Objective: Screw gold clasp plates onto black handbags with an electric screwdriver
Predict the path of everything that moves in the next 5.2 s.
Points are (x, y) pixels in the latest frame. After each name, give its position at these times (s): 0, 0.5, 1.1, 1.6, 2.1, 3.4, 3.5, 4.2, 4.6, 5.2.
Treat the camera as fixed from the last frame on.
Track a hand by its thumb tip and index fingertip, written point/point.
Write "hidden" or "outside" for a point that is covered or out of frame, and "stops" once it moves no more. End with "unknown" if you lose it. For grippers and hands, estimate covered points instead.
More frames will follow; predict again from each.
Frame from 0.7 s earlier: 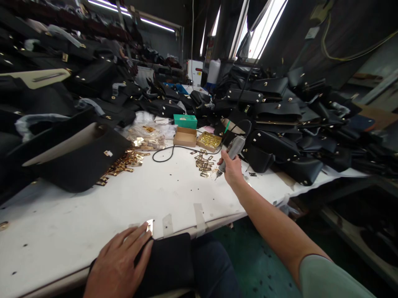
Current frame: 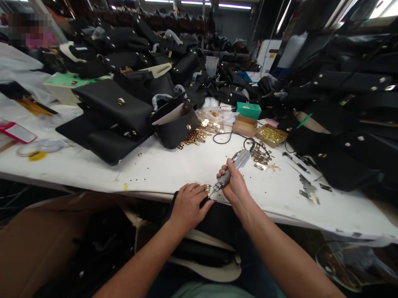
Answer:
grey electric screwdriver: (232, 170) (228, 172) (230, 170) (230, 170) (231, 168) (232, 158) (230, 157) (216, 156) (209, 160) (219, 154)
right hand: (228, 158)/(229, 164) (225, 160)/(226, 166) (225, 160)/(226, 166) (226, 160)/(226, 165) (225, 160)/(226, 165) (224, 152)/(225, 157) (221, 152)/(223, 157) (201, 160)/(206, 168) (197, 166)/(203, 174) (206, 156)/(209, 165)

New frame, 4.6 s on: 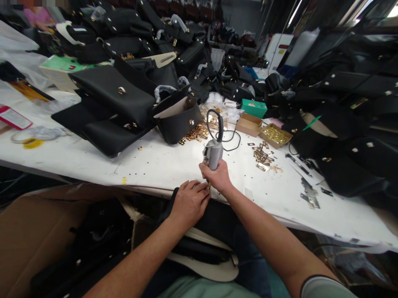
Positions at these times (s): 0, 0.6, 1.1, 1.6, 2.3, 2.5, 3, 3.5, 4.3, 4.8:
grey electric screwdriver: (213, 158) (224, 153) (230, 153) (233, 164) (233, 163) (233, 162) (233, 162) (233, 163) (233, 161) (226, 162)
left hand: (209, 195)/(211, 193) (209, 196)/(212, 192) (209, 196)/(212, 191) (211, 196)/(213, 191) (211, 196)/(213, 192) (211, 196)/(213, 192) (210, 196)/(212, 193) (211, 196)/(212, 193) (211, 197)/(209, 180) (211, 197)/(208, 177)
right hand: (200, 164)/(205, 172) (210, 154)/(212, 163) (215, 152)/(216, 162) (223, 157)/(223, 166) (219, 160)/(218, 171) (218, 161)/(218, 172) (218, 161)/(218, 173) (218, 162)/(217, 174) (218, 159)/(217, 171) (210, 163)/(212, 175)

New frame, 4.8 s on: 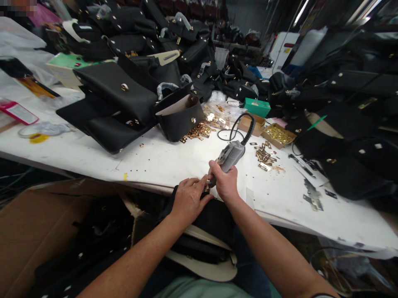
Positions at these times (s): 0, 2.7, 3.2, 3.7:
grey electric screwdriver: (227, 161) hidden (214, 156) (214, 156)
black handbag with gold clasp: (207, 225) (177, 220) (197, 220) (226, 219)
left hand: (211, 196)/(209, 176) (216, 207)/(207, 194) unknown

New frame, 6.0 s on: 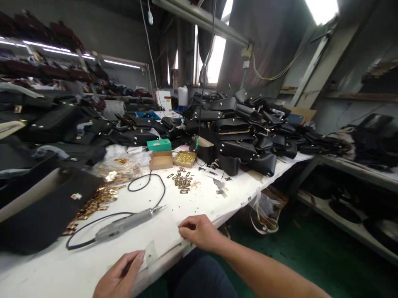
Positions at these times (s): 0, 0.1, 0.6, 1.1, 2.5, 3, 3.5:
right hand: (181, 229)/(178, 230) (188, 227)/(184, 228) (219, 198)/(218, 200) (204, 186)/(203, 189) (176, 213)/(176, 212) (194, 212)/(195, 214) (193, 234)/(189, 233)

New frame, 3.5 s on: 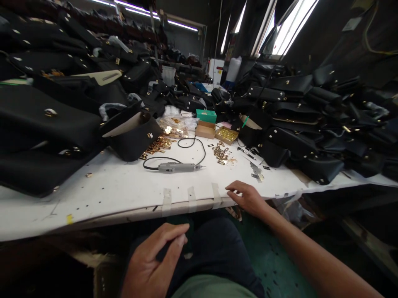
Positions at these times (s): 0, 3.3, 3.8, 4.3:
black handbag with beige lining: (132, 135) hidden hidden (183, 240)

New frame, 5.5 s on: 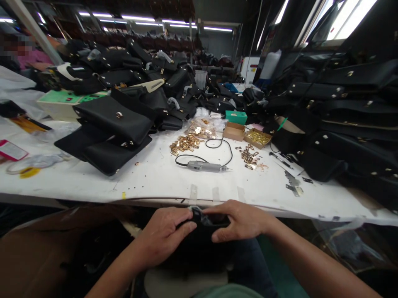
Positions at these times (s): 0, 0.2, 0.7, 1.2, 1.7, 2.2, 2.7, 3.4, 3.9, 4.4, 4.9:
black handbag with beige lining: (199, 244) (202, 253) (203, 226) (207, 210) (204, 211) (203, 207) (203, 218) stops
gold clasp plate: hidden hidden hidden hidden hidden (195, 144) (207, 171) (203, 183) stops
left hand: (195, 221)/(191, 229) (201, 223)/(195, 234) (203, 195)/(199, 199) (199, 197)/(202, 193) (199, 191)/(200, 194) (197, 192)/(199, 189) (201, 190)/(201, 182) (199, 184)/(200, 184) stops
right hand: (216, 240)/(203, 217) (219, 243)/(224, 248) (211, 203)/(208, 196) (220, 185)/(219, 184) (226, 159)/(224, 159) (194, 146)/(193, 146) (207, 168)/(206, 170) (206, 184)/(203, 183) stops

